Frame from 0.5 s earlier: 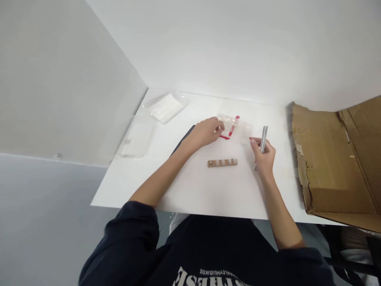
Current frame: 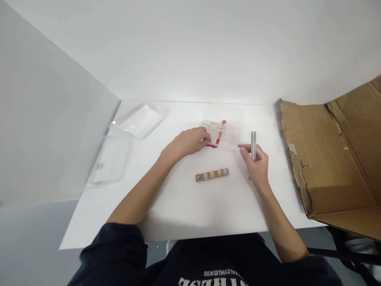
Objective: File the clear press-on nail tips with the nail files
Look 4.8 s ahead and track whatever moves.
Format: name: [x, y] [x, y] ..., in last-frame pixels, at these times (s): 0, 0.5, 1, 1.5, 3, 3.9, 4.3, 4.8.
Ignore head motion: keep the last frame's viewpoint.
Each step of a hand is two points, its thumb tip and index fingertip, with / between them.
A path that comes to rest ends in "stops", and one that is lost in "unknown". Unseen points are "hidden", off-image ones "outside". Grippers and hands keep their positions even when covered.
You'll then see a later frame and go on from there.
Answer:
gray nail buffer file: [253, 153] [250, 153] [250, 153] [248, 154] [246, 157] stops
clear press-on nail tip: hidden hidden hidden hidden [221, 142] [234, 152] stops
left hand: [207, 141]/[210, 145] [207, 142]/[207, 144] [208, 142]/[207, 143] [209, 141]/[207, 143] [220, 141]/[217, 142] [233, 151]/[228, 154] [235, 151]/[229, 154] [237, 151]/[230, 153]
right hand: [242, 148]/[239, 149] [239, 149]/[237, 150] [239, 149]/[236, 149] [239, 149]/[236, 149] [235, 150]/[231, 150] [236, 154]/[233, 158] stops

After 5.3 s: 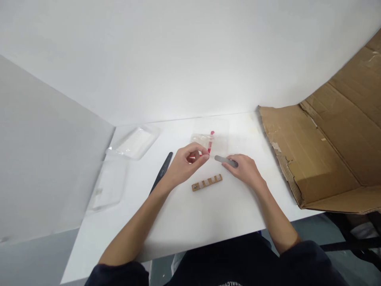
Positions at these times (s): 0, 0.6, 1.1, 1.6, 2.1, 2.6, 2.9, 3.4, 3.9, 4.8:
black nail file: [162, 172] [162, 172] [163, 177] [172, 166] [222, 127] [205, 122] [190, 115] [197, 118] [200, 118] [204, 118]
clear press-on nail tip: [210, 156] [213, 172] hidden hidden hidden hidden [210, 121] [211, 123] [209, 117] [204, 124]
left hand: [209, 154]/[205, 158] [211, 171]/[213, 170] [162, 185]/[161, 181] [172, 175]/[172, 173] [221, 140]/[219, 139] [204, 137]/[201, 138] [192, 134]/[191, 130] [192, 138]/[191, 137] [195, 137]/[197, 134] [196, 135]/[199, 134]
right hand: [223, 163]/[226, 167] [214, 174]/[215, 178] [224, 169]/[221, 173] [222, 164]/[215, 163] [223, 161]/[219, 163] [218, 149]/[211, 146] [211, 120]/[206, 109] [212, 120]/[213, 122] [209, 118]/[213, 120] [204, 121]/[208, 125]

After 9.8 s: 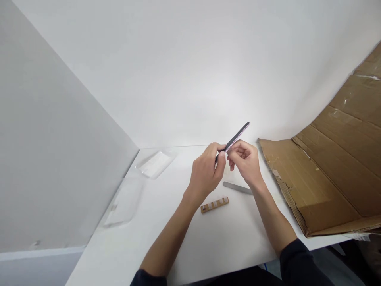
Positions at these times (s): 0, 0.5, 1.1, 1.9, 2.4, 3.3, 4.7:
black nail file: [230, 145] [228, 143] [228, 147] [220, 139] [222, 139] [223, 139] [225, 143]
clear press-on nail tip: [227, 153] [229, 147] [225, 154] [243, 139] [235, 143] [226, 147] [225, 149]
left hand: [221, 152]/[225, 152] [219, 151]/[224, 157] [219, 152]/[224, 156] [210, 147]/[216, 153] [211, 146]/[218, 154] [212, 147]/[219, 155] [215, 151]/[223, 155]
right hand: [227, 152]/[229, 155] [230, 147]/[232, 153] [225, 155]/[227, 158] [246, 139]/[243, 142] [236, 146]/[238, 145] [227, 149]/[228, 151] [227, 151]/[226, 156]

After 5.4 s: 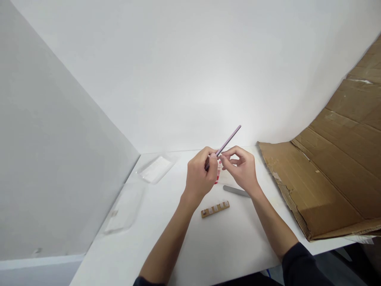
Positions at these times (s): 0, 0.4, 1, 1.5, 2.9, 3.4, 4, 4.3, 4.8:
black nail file: [222, 148] [222, 147] [218, 144] [222, 146] [181, 201] [176, 202] stops
clear press-on nail tip: [220, 155] [224, 151] [226, 150] [224, 151] [217, 173] [227, 185] [224, 189] [211, 182] [228, 163]
left hand: [212, 154]/[218, 162] [212, 153]/[219, 160] [209, 150]/[216, 159] [212, 152]/[218, 161] [175, 199]/[179, 201] [201, 191]/[203, 189] [224, 190]/[223, 190] [211, 182]/[211, 188] [225, 162]/[225, 167]
right hand: [221, 157]/[223, 160] [225, 153]/[226, 156] [228, 153]/[227, 154] [226, 153]/[225, 156] [222, 175]/[218, 173] [228, 187]/[229, 182] [224, 191]/[224, 185] [237, 186]/[238, 183] [240, 193]/[240, 189]

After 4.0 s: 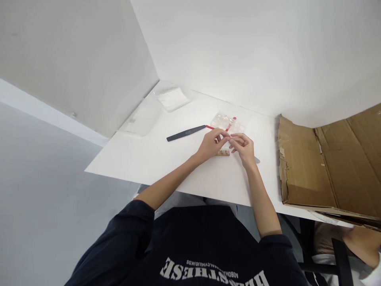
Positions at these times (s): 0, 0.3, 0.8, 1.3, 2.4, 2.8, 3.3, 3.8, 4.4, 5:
gray nail buffer file: [251, 156] [242, 150] [242, 149] [264, 122] [252, 86] [258, 80] [256, 83] [257, 84] [261, 87] [259, 96]
clear press-on nail tip: [230, 138] [221, 127] [255, 98] [250, 87] [241, 76] [242, 77] [240, 78] [242, 76] [240, 79] [241, 81]
left hand: [229, 138]/[228, 139] [220, 126]/[218, 132] [253, 94]/[249, 102] [245, 88]/[242, 94] [240, 70]/[235, 87] [241, 71]/[235, 87] [242, 75]/[236, 87] [244, 71]/[237, 87] [243, 74]/[236, 89] [237, 80]/[237, 90]
right hand: [230, 139]/[230, 136] [241, 142]/[243, 141] [240, 150]/[241, 148] [266, 114]/[262, 120] [244, 103]/[256, 75] [250, 101]/[260, 78] [248, 101]/[256, 81] [249, 101]/[258, 81] [251, 100]/[262, 80] [250, 98]/[258, 81]

